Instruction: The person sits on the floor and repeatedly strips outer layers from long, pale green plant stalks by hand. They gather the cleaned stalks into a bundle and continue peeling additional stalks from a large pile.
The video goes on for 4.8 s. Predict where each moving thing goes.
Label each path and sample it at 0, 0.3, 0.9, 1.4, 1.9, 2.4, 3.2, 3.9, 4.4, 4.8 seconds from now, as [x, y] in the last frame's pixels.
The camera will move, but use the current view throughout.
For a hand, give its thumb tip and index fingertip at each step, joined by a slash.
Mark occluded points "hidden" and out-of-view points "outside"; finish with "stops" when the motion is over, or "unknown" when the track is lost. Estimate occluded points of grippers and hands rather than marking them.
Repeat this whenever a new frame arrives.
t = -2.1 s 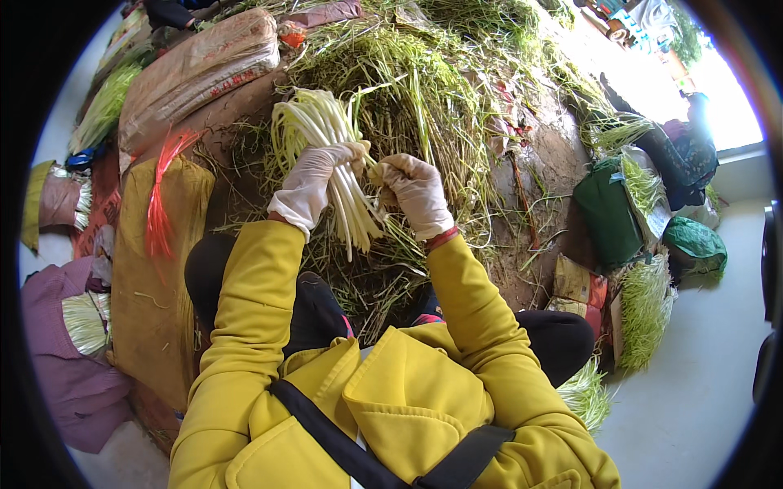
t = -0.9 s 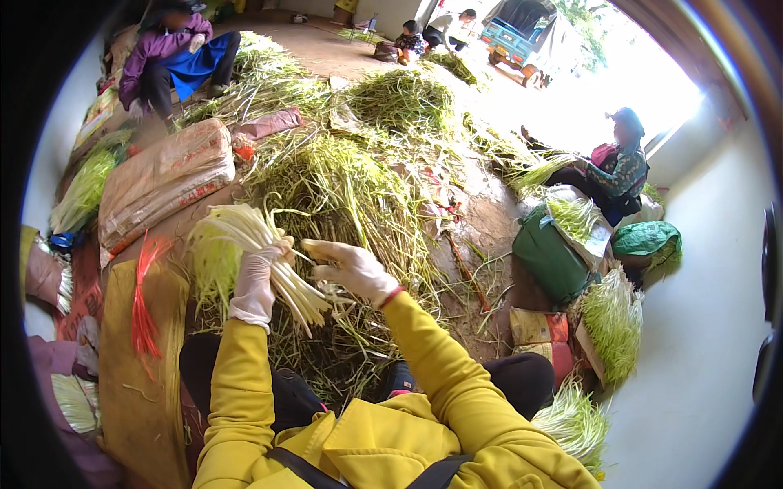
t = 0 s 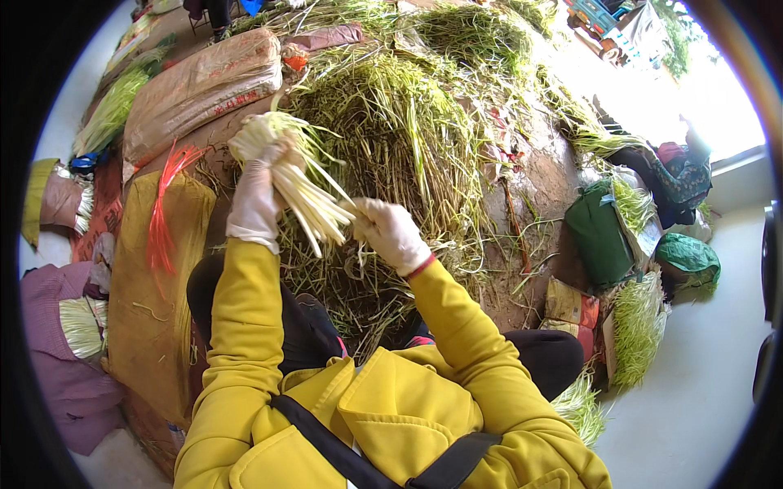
bundle of peeled pale green stalks: [279, 149] [295, 154] [275, 151] [310, 155] [334, 160] [314, 145] [346, 153] [300, 150] [327, 155] [275, 144]
single green leafy stalk: hidden hidden [445, 151] [423, 185] [373, 185] [352, 166] [376, 170] hidden hidden hidden
left hand: [288, 138]/[291, 134] [324, 152]/[323, 136] [288, 138]/[293, 121] [337, 159]/[343, 146] [367, 182]/[371, 179] [354, 172]/[350, 156] [382, 197]/[382, 190] [322, 160]/[326, 145] [332, 161]/[348, 159] [271, 132]/[294, 124]
right hand: [353, 214]/[349, 212] [362, 196]/[357, 192] [447, 168]/[448, 172] [417, 202]/[411, 192] [383, 204]/[379, 203] [465, 231]/[471, 228] [420, 179]/[415, 179] [567, 165]/[565, 174] [362, 185]/[359, 161] [466, 248]/[459, 244]

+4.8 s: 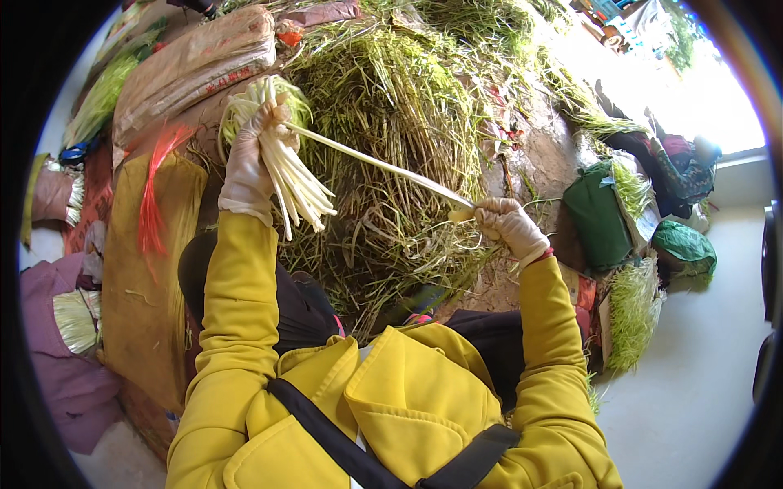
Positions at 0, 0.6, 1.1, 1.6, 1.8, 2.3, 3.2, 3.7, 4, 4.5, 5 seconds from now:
bundle of peeled pale green stalks: [269, 116] [350, 80] [262, 178] [238, 423] [231, 422] [211, 341] [178, 393] [188, 393] [186, 372] [193, 370] [188, 357]
left hand: [266, 103]/[289, 95] [368, 68]/[366, 75] [275, 229]/[291, 199] [256, 457]/[255, 439] [255, 461]/[246, 442] outside/[218, 461] [149, 397]/[108, 285] [148, 375]/[124, 311] [108, 352]/[109, 264] [108, 312]/[110, 283] [105, 302]/[105, 262]
right hand: [468, 224]/[460, 220] [405, 143]/[402, 142] [458, 135]/[423, 95] [254, 427]/[197, 427] [227, 413]/[209, 407] [221, 335]/[210, 329] [171, 375]/[146, 321] [135, 368]/[132, 358] [249, 252]/[208, 241] [196, 325]/[196, 316] [277, 287]/[259, 285]

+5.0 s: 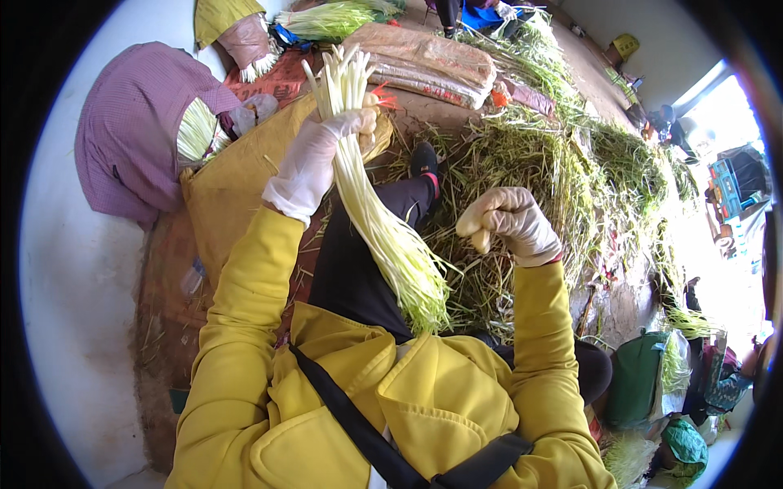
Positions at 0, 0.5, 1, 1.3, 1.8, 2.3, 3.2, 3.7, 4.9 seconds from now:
bundle of peeled pale green stalks: [362, 205] [411, 215] [408, 204] [405, 202] [394, 207] [416, 224] [406, 223] [433, 252] [428, 256]
left hand: [367, 114]/[374, 102] [443, 155]/[446, 141] [436, 137]/[441, 109] [433, 140]/[439, 111] [430, 152]/[428, 115] [465, 199]/[471, 144] [458, 191]/[467, 147] [472, 248]/[495, 214] [471, 233]/[488, 207]
right hand: [470, 219]/[456, 211] [450, 52]/[437, 34] [433, 108]/[431, 100] [436, 120]/[426, 114] [541, 201]/[525, 201] [494, 150]/[485, 130] [495, 153]/[498, 148] [507, 205]/[507, 205] [497, 220]/[506, 211]

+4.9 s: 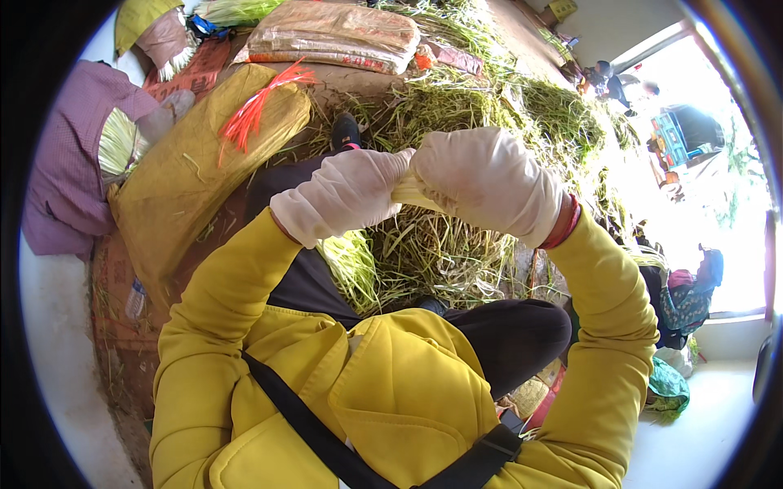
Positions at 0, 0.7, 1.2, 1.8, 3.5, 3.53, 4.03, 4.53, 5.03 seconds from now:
bundle of peeled pale green stalks: [352, 230] [350, 233] [326, 211] [259, 155] [195, 185] [195, 185] [201, 196] [203, 194] [198, 201]
left hand: [395, 198]/[411, 168] [395, 201]/[412, 172] [363, 168]/[379, 127] [203, 119]/[190, 97] [74, 204]/[83, 216] [75, 204]/[84, 216] [83, 221]/[92, 232] [84, 219]/[92, 232] [80, 232]/[87, 242]
right hand: [420, 180]/[430, 169] [409, 186]/[418, 168] [487, 115]/[481, 112] [260, 161]/[267, 152] [311, 179]/[291, 150] [303, 176]/[280, 151] [381, 225]/[381, 227] [310, 198]/[302, 186] [369, 225]/[369, 219]

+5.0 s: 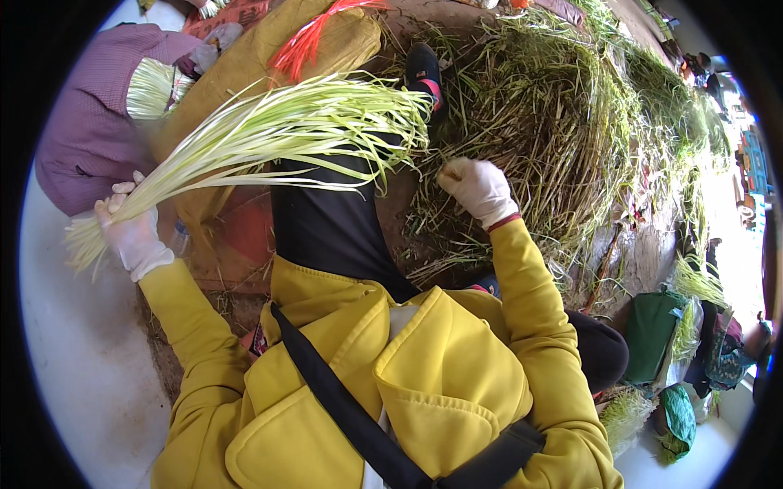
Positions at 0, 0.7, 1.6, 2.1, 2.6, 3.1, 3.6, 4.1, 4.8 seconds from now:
bundle of peeled pale green stalks: [239, 144] [231, 153] [232, 153] [233, 157] [239, 148] [237, 155] [224, 154] [216, 154] [209, 156]
left hand: [103, 200]/[110, 211] [100, 204]/[110, 216] [94, 206]/[105, 220] [88, 213]/[100, 219] [93, 206]/[106, 214] [97, 203]/[109, 213] [91, 197]/[104, 213] [88, 201]/[99, 210] [79, 204]/[90, 215]
right hand: [443, 183]/[443, 176] [444, 238]/[448, 235] [453, 204]/[450, 203] [380, 216]/[381, 212] [397, 178]/[400, 147] [454, 222]/[465, 223] [297, 147]/[293, 134] [323, 153]/[312, 144] [325, 145]/[329, 137]

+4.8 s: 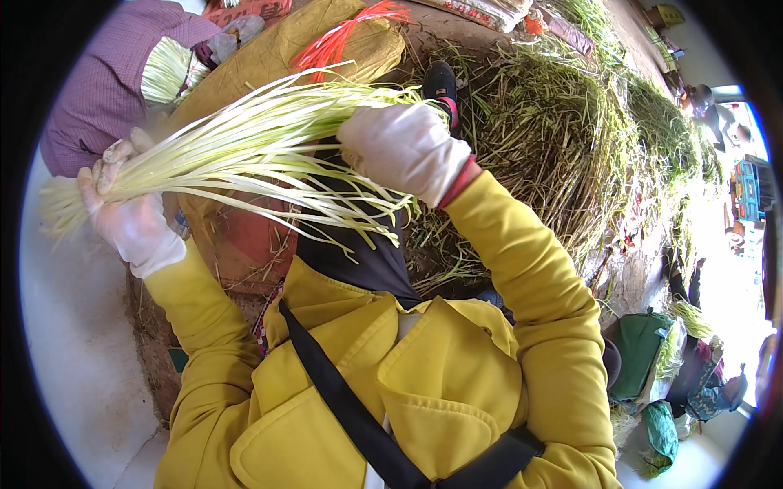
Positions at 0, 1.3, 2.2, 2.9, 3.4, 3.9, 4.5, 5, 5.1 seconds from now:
bundle of peeled pale green stalks: [232, 147] [244, 145] [246, 152] [252, 149] [243, 159] [239, 161] [247, 160] stops
left hand: [86, 176]/[97, 190] [76, 196]/[85, 199] [70, 200]/[83, 195] [86, 182]/[97, 196] [83, 188]/[96, 196] [75, 187]/[90, 197] [66, 210]/[84, 198] [70, 208]/[85, 203] [69, 204]/[85, 197]
right hand: [357, 152]/[361, 144] [480, 203]/[478, 193] [414, 202]/[412, 180] [410, 162]/[412, 151] [378, 208]/[381, 202] [362, 193]/[364, 189] [449, 177]/[450, 160] [464, 183]/[464, 180] [447, 183]/[450, 161]

